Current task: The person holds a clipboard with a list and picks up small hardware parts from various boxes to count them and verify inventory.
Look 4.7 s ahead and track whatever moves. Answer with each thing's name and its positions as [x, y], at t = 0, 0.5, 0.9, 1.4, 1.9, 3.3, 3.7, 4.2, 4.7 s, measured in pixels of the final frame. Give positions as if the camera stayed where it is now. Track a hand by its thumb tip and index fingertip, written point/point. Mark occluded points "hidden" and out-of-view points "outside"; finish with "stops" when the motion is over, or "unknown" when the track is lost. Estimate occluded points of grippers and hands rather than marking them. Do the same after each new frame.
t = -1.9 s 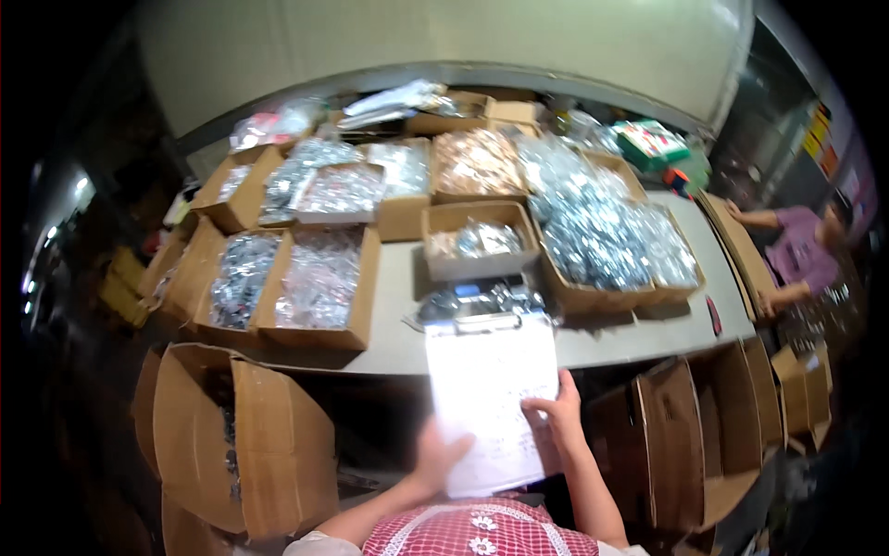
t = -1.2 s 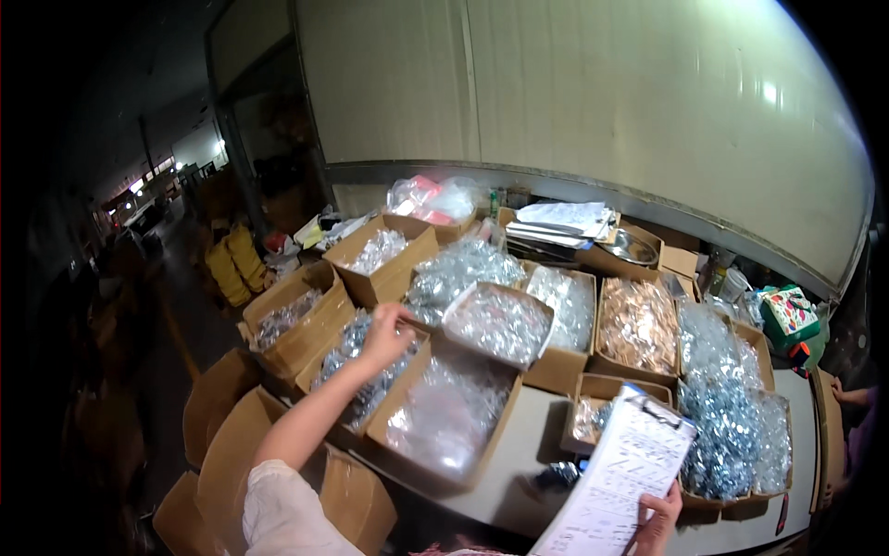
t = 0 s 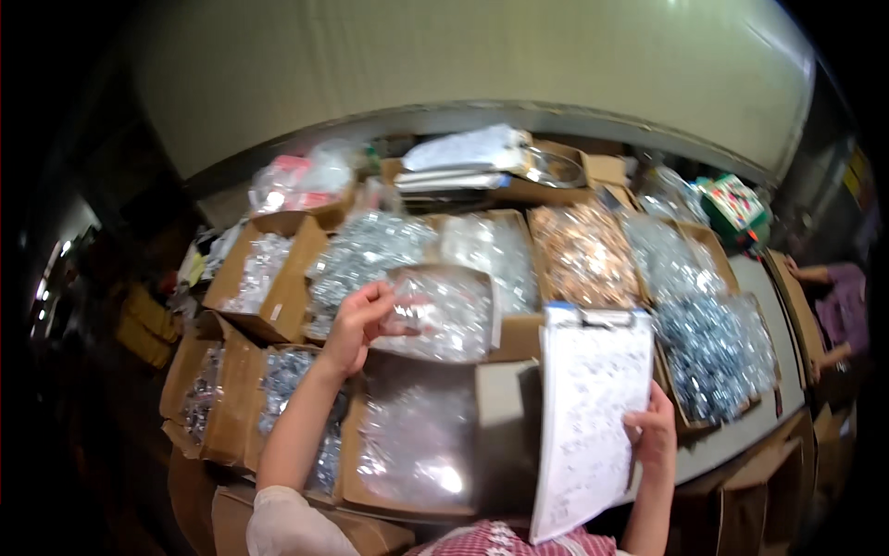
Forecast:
clipboard with paper list: [592, 414] [599, 455] [604, 451] [590, 447] [610, 411] [630, 433] [649, 446] [623, 442] [608, 447]
small clear bag of pale parts: [399, 306] [505, 432] hidden hidden hidden hidden hidden hidden hidden
small clear bag of dark round parts: hidden hidden hidden hidden hidden [507, 444] [542, 439] [529, 438] [525, 441]
left hand: [392, 295]/[391, 306] [514, 425]/[509, 419] [540, 476]/[545, 476] [532, 500]/[529, 489] [438, 475]/[430, 457] [503, 460]/[505, 412] [530, 444]/[537, 420] [525, 426]/[528, 415] [561, 477]/[568, 447]
right hand: [630, 421]/[631, 375] [650, 457]/[649, 417] [653, 455]/[648, 421] [640, 449]/[635, 416] [664, 411]/[658, 385] [679, 458]/[687, 427] [690, 474]/[700, 443] [668, 464]/[679, 434] [650, 467]/[658, 438]

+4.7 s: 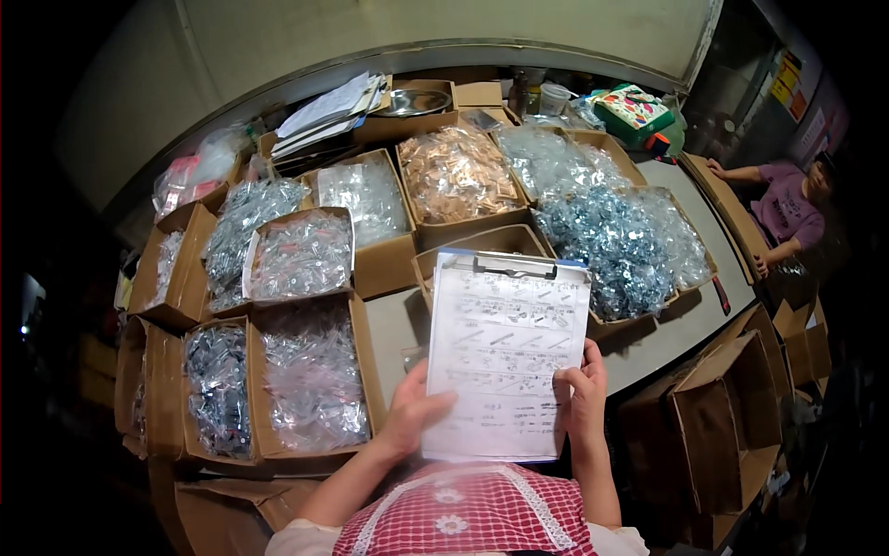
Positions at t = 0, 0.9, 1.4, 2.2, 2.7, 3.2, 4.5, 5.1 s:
clipboard with paper list: [503, 356] [206, 410] [226, 492] [247, 461] [250, 463] [257, 452] [370, 375] [388, 373]
small clear zip bag with red stripe: hidden hidden [327, 395] [333, 382] [337, 391] [356, 378] [475, 373] hidden
left hand: [450, 394]/[458, 363] [232, 490]/[203, 465] [251, 540]/[230, 525] [264, 510]/[245, 490] [269, 514]/[249, 496] [270, 508]/[248, 484] [349, 430]/[339, 399] [363, 423]/[356, 394]
right hand: [562, 374]/[567, 341] [423, 370]/[418, 361] [352, 419]/[343, 410] [349, 410]/[342, 403] [329, 370]/[328, 380] [371, 408]/[344, 376] [471, 370]/[460, 341] [440, 390]/[445, 338]

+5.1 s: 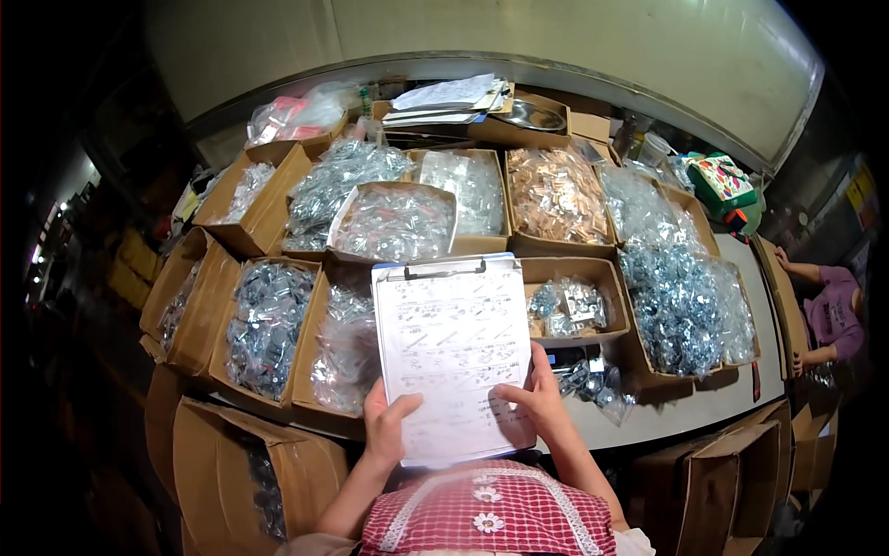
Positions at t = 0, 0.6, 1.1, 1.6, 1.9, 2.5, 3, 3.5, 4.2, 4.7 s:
clipboard with paper list: [454, 359] [466, 348] [496, 355] [607, 377] [656, 432] [705, 517] [768, 464] [750, 440] [712, 391] [581, 361]
small clear bag of silver screws: hidden hidden hidden hidden hidden hidden hidden [734, 313] [562, 324] [477, 350]
left hand: [415, 399]/[416, 369] [430, 397]/[428, 361] [452, 403]/[453, 366] [500, 396]/[501, 362] [548, 367]/[566, 346] [506, 450]/[528, 463] [593, 407]/[632, 415] [725, 331]/[728, 330] [557, 343]/[563, 328] [472, 367]/[481, 333]
right hand: [498, 389]/[515, 343] [504, 382]/[525, 339] [529, 384]/[546, 353] [628, 421]/[639, 394] [654, 477]/[672, 452] [680, 549]/[704, 523] [755, 504]/[771, 486] [744, 480]/[760, 463] [719, 435]/[735, 414] [611, 403]/[630, 378]

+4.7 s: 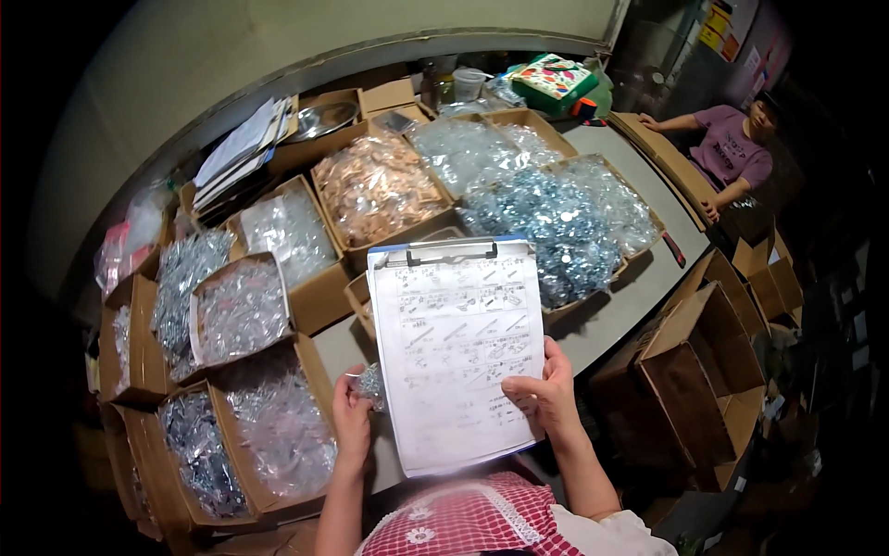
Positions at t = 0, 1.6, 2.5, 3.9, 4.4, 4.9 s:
clipboard with paper list: [458, 354] [434, 383] [462, 390] [550, 194] [557, 200] [557, 201]
left hand: [372, 401]/[363, 366] [403, 443]/[400, 410] [418, 445]/[417, 412] [472, 353]/[465, 339] [464, 379]/[457, 368] [499, 385]/[498, 376]
right hand: [510, 380]/[521, 342] [504, 389]/[492, 368] [529, 441]/[525, 425] [626, 227]/[614, 209] [614, 230]/[602, 224] [704, 273]/[698, 269]

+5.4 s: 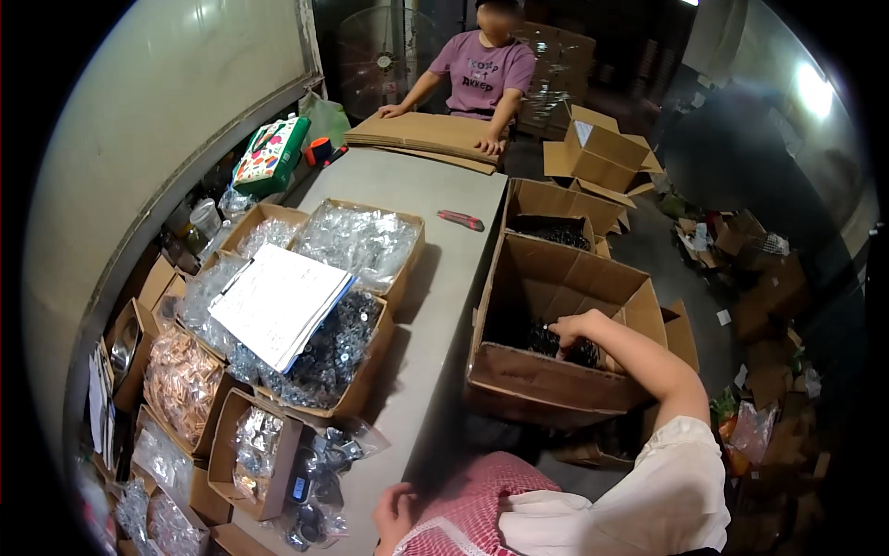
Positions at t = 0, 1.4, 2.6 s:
left hand: [406, 496]/[411, 487] [438, 437]/[443, 427] [515, 321]/[510, 332]
right hand: [560, 355]/[554, 331] [538, 331]/[541, 334] [572, 236]/[574, 235]

